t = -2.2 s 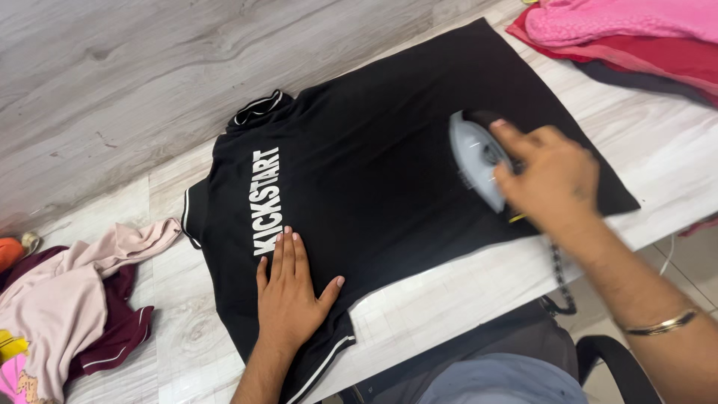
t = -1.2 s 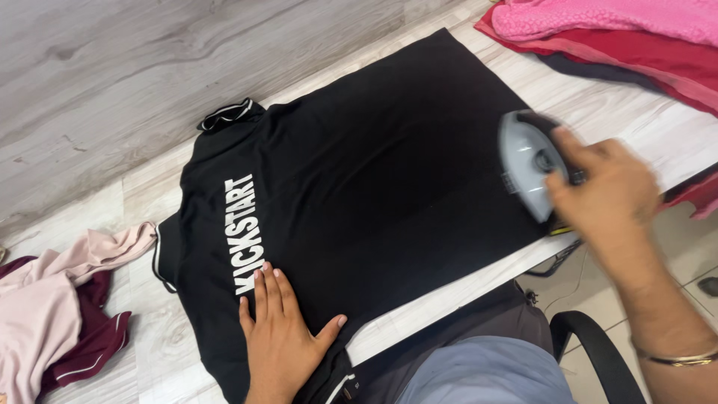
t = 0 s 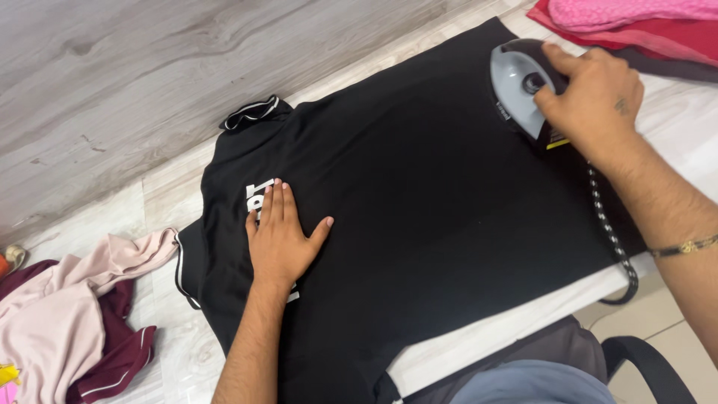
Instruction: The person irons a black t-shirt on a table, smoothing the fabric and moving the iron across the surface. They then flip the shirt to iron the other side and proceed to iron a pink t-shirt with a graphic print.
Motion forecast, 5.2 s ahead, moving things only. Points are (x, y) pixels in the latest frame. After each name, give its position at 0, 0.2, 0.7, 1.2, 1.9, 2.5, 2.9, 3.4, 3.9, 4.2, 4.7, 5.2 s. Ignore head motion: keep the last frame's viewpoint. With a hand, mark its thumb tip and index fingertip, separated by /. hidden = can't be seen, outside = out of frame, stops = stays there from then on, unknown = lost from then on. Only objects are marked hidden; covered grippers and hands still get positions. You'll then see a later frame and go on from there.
grey and black clothes iron: (525, 92) (540, 96) (447, 204) (597, 119) (617, 211) (479, 189) (427, 158) (481, 69) (397, 113) (507, 35) (457, 160) (520, 164)
black KICKSTART t-shirt: (387, 213) (387, 213) (387, 213) (387, 213) (396, 233) (388, 227) stops
left hand: (329, 220)/(281, 185) (327, 219)/(279, 185) (327, 220)/(282, 183) (341, 225)/(293, 185) (424, 313)/(374, 242) (394, 144)/(378, 113) (339, 137)/(327, 116) (352, 150)/(308, 122) (354, 151)/(307, 120) (354, 150)/(308, 120) (347, 147)/(303, 117) (367, 165)/(329, 128)
right hand: (536, 93)/(549, 52) (552, 93)/(565, 51) (467, 210)/(448, 171) (613, 116)/(629, 71) (641, 228)/(655, 183) (502, 196)/(486, 155) (453, 166)/(436, 131) (488, 74)/(488, 29) (410, 117)/(394, 81) (517, 36)/outside (484, 165)/(466, 125) (538, 170)/(530, 126)

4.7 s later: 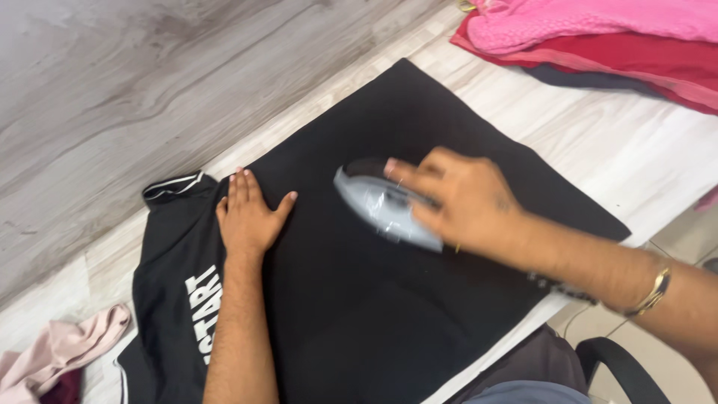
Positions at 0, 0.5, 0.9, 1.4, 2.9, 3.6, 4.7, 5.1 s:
grey and black clothes iron: (388, 204) (450, 199) (377, 290) (478, 198) (254, 215) (220, 285) (332, 231) (261, 265)
black KICKSTART t-shirt: (353, 258) (353, 258) (353, 258) (353, 258) (353, 258) (353, 258) (370, 264) (355, 271)
left hand: (292, 195)/(243, 171) (309, 215)/(265, 184) (320, 301)/(281, 265) (317, 314)/(276, 279) (130, 321)/(123, 301) (111, 334)/(95, 319) (254, 315)/(210, 290) (193, 345)/(157, 317)
right hand: (416, 206)/(391, 171) (468, 203)/(452, 163) (398, 302)/(369, 272) (495, 210)/(486, 163) (278, 206)/(237, 187) (246, 264)/(193, 263) (364, 217)/(322, 200) (285, 244)/(237, 236)

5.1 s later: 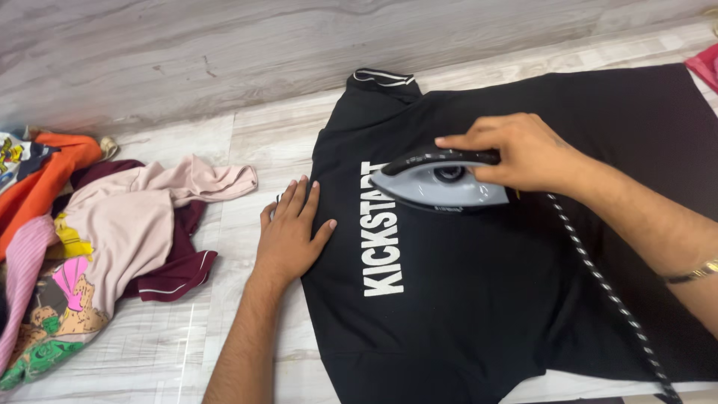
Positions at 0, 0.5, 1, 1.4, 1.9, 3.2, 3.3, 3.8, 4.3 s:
grey and black clothes iron: (442, 182) (404, 199) (396, 181) (389, 118) (352, 118) (361, 135) (364, 121) (391, 190) (421, 204)
left hand: (333, 222)/(313, 183) (331, 239)/(300, 182) (336, 205)/(303, 175) (362, 202)/(306, 167) (364, 222)/(332, 176) (316, 190)/(303, 167) (314, 190)/(305, 165) (313, 195)/(297, 171) (351, 182)/(341, 157)
right hand: (475, 174)/(438, 144) (435, 192)/(392, 165) (422, 177)/(388, 149) (409, 119)/(386, 83) (363, 112)/(341, 81) (387, 130)/(354, 100) (388, 117)/(359, 85) (403, 194)/(386, 153) (431, 211)/(418, 174)

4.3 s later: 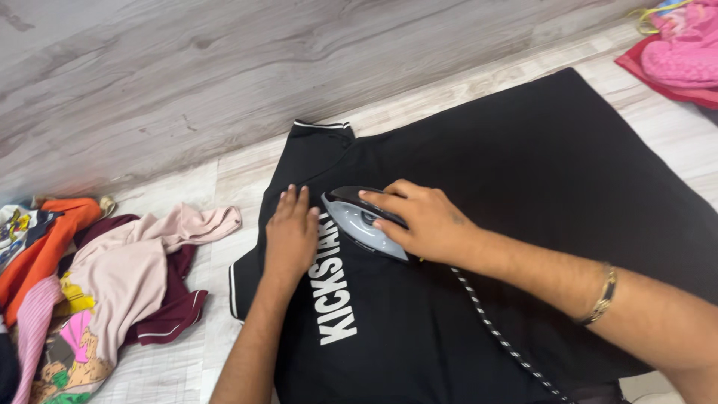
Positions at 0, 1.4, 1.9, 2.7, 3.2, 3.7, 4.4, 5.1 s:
grey and black clothes iron: (367, 221) (512, 102) (409, 185) (478, 171) (546, 146) (493, 211) (646, 140) (589, 72)
left hand: (315, 211)/(304, 189) (353, 168)/(337, 143) (350, 167)/(339, 141) (361, 176)/(357, 153) (368, 183)/(364, 157) (367, 194)/(353, 164) (367, 185)/(350, 154) (440, 141)/(416, 114)
right hand: (376, 226)/(360, 195) (519, 99)/(531, 64) (420, 195)/(411, 163) (496, 175)/(496, 143) (568, 155)/(572, 114) (508, 217)/(505, 176) (666, 150)/(683, 105) (607, 73)/(620, 30)

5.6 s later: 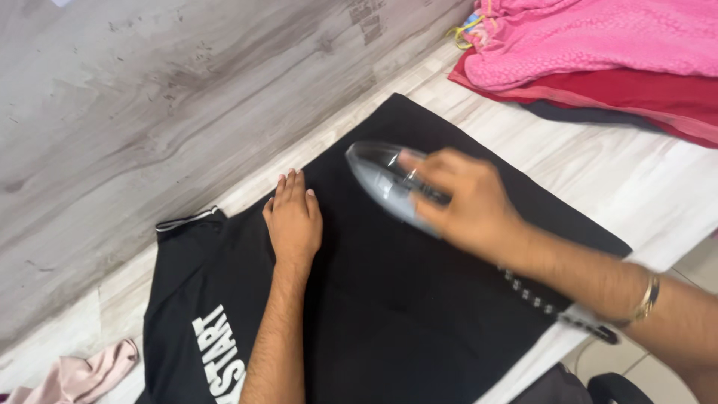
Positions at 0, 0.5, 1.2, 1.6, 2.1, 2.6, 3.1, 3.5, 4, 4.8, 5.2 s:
grey and black clothes iron: (395, 184) (487, 197) (422, 345) (554, 257) (417, 346) (522, 266) (615, 232) (707, 187) (623, 235) (265, 301) (223, 391)
black KICKSTART t-shirt: (348, 286) (348, 286) (348, 286) (348, 286) (348, 286) (348, 286) (356, 308) (336, 286) (357, 324) (295, 272) (269, 278)
left hand: (310, 193)/(298, 173) (320, 201)/(313, 187) (344, 397)/(309, 357) (346, 396)/(310, 358) outside/(270, 397) outside/(245, 403) (540, 378)/(506, 310) (630, 291)/(563, 235) (453, 340)/(440, 313) (214, 270)/(216, 242) (215, 268)/(219, 240)
right hand: (416, 200)/(406, 158) (503, 206)/(505, 160) (448, 373)/(434, 330) (564, 266)/(586, 224) (413, 370)/(418, 322) (535, 269)/(555, 233) (634, 241)/(674, 204) outside (667, 271)/(661, 221) (294, 301)/(259, 266) (270, 368)/(215, 368)

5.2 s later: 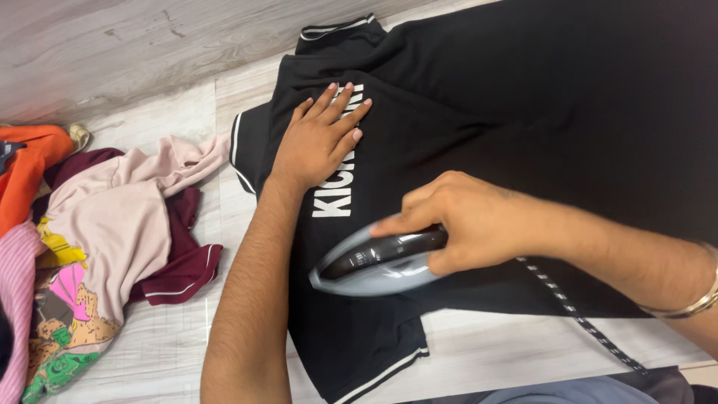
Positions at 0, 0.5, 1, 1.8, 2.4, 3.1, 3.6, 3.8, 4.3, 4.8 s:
grey and black clothes iron: (377, 260) (368, 266) (368, 252) (354, 279) (353, 375) (556, 300) outside outside outside outside
black KICKSTART t-shirt: (477, 151) (477, 151) (461, 171) (478, 179) (483, 171) stops
left hand: (358, 131)/(368, 101) (276, 227)/(274, 221) (405, 368)/(391, 354) outside/(369, 384) (292, 234)/(290, 210) (288, 236)/(266, 217) (590, 291)/(567, 245) (585, 294)/(563, 251) (561, 311)/(545, 268) (411, 367)/(365, 319)
right hand: (436, 257)/(372, 234) (421, 248)/(367, 229) (406, 237)/(370, 198) (400, 263)/(352, 223) (396, 341)/(333, 328) (629, 309)/(585, 248) outside outside outside outside

